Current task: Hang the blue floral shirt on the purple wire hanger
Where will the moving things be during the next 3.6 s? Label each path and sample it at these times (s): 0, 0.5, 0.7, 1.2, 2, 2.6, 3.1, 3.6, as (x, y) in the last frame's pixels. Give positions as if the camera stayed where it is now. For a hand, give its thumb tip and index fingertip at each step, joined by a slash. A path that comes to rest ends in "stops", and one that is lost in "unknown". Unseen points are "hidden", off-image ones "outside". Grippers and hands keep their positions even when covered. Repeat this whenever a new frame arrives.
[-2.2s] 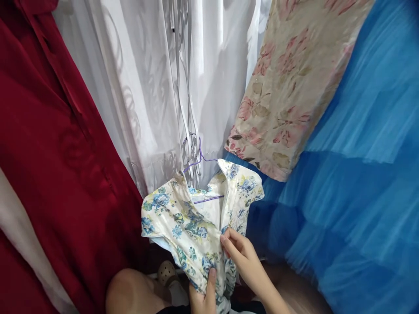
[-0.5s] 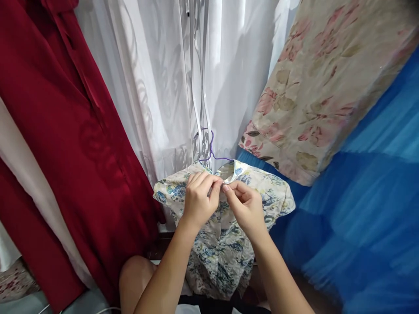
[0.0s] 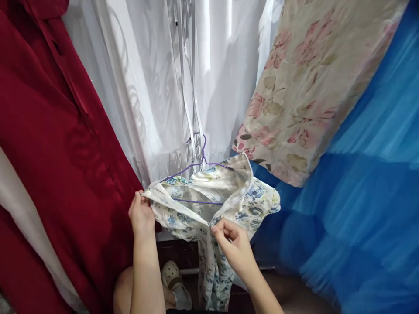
blue floral shirt: (213, 218) (233, 214) (226, 215) (224, 225) (240, 236) (224, 273) (242, 276) (213, 246)
left hand: (142, 190)/(146, 193) (165, 210)/(167, 213) (172, 199)/(160, 195) (173, 207)/(173, 206) (208, 233)/(210, 227) (216, 258)/(226, 244) outside/(213, 298) (171, 249)/(161, 249)
right hand: (212, 226)/(220, 239) (239, 232)/(245, 250) (227, 237)/(233, 253) (210, 242)/(220, 258) (252, 216)/(241, 214) (225, 260)/(220, 255) unknown

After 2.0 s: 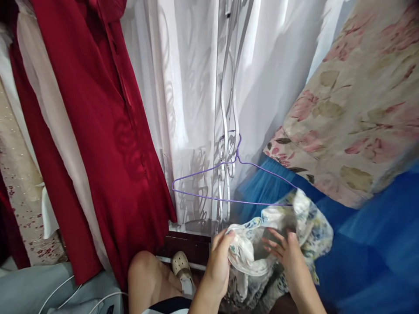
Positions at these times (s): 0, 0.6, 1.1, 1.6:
blue floral shirt: (268, 249) (250, 280) (269, 290) (237, 250)
left hand: (234, 235)/(234, 230) (245, 262)/(254, 252) outside/(232, 301) (193, 242)/(183, 240)
right hand: (285, 230)/(268, 226) (253, 267)/(245, 262) unknown

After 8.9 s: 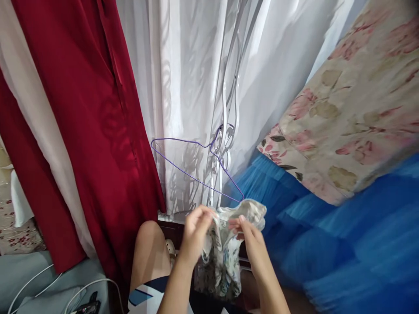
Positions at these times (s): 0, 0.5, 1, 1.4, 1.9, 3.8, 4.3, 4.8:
blue floral shirt: (228, 244) (242, 280) (247, 238) (228, 223) (221, 214) (224, 225) (221, 229) (218, 221)
purple wire hanger: (203, 166) (203, 166) (203, 166) (203, 166) (203, 166) (254, 167) (231, 169) (235, 166)
left hand: (210, 214)/(214, 220) (242, 251)/(246, 258) (211, 234)/(199, 238) (174, 207)/(169, 204) (174, 158)/(181, 150) (202, 190)/(214, 188) (195, 218)/(188, 211) (187, 223)/(185, 221)
right hand: (238, 219)/(231, 226) (259, 274)/(257, 275) (276, 177)/(277, 181) (249, 172)/(240, 167) (247, 174)/(242, 179) (276, 216)/(284, 184) (275, 210)/(272, 172) (221, 228)/(221, 240)

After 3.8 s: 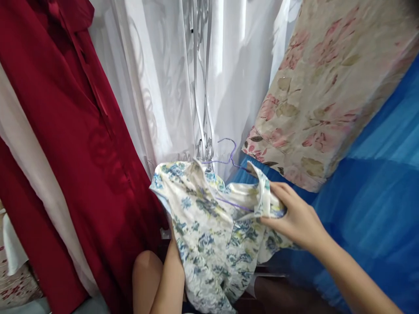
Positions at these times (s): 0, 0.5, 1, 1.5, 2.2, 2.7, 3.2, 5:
blue floral shirt: (216, 231) (215, 236) (214, 229) (215, 228) (228, 225) (223, 228) (223, 226) (226, 212)
purple wire hanger: (230, 173) (213, 177) stops
left hand: (190, 202)/(203, 197) (191, 230)/(186, 224) (185, 236)/(184, 235) (182, 240)/(179, 236) (223, 251)/(225, 254) (227, 256)/(230, 261) (225, 255)/(229, 262) (156, 195)/(157, 198)
right hand: (261, 213)/(262, 183) (258, 208)/(247, 174) (217, 235)/(219, 247) (220, 244)/(226, 254) (234, 226)/(233, 235) (225, 254)/(233, 264) (232, 250)/(235, 264) (213, 221)/(219, 233)

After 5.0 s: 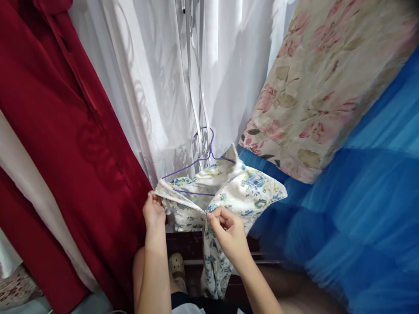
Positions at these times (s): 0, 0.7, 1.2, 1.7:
blue floral shirt: (223, 205) (253, 245) (233, 268) (240, 258)
left hand: (152, 190)/(153, 193) (229, 221)/(235, 225) (218, 252)/(228, 254) (180, 241)/(178, 246)
right hand: (209, 214)/(215, 226) (253, 224)/(252, 230) (250, 261)/(228, 262) (260, 229)/(262, 224)

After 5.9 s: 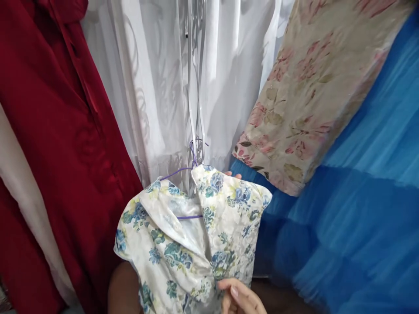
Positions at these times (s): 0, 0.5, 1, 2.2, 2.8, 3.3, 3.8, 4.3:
blue floral shirt: hidden (183, 240) (182, 236) (189, 232) (191, 235) (188, 224) (193, 237) (209, 286)

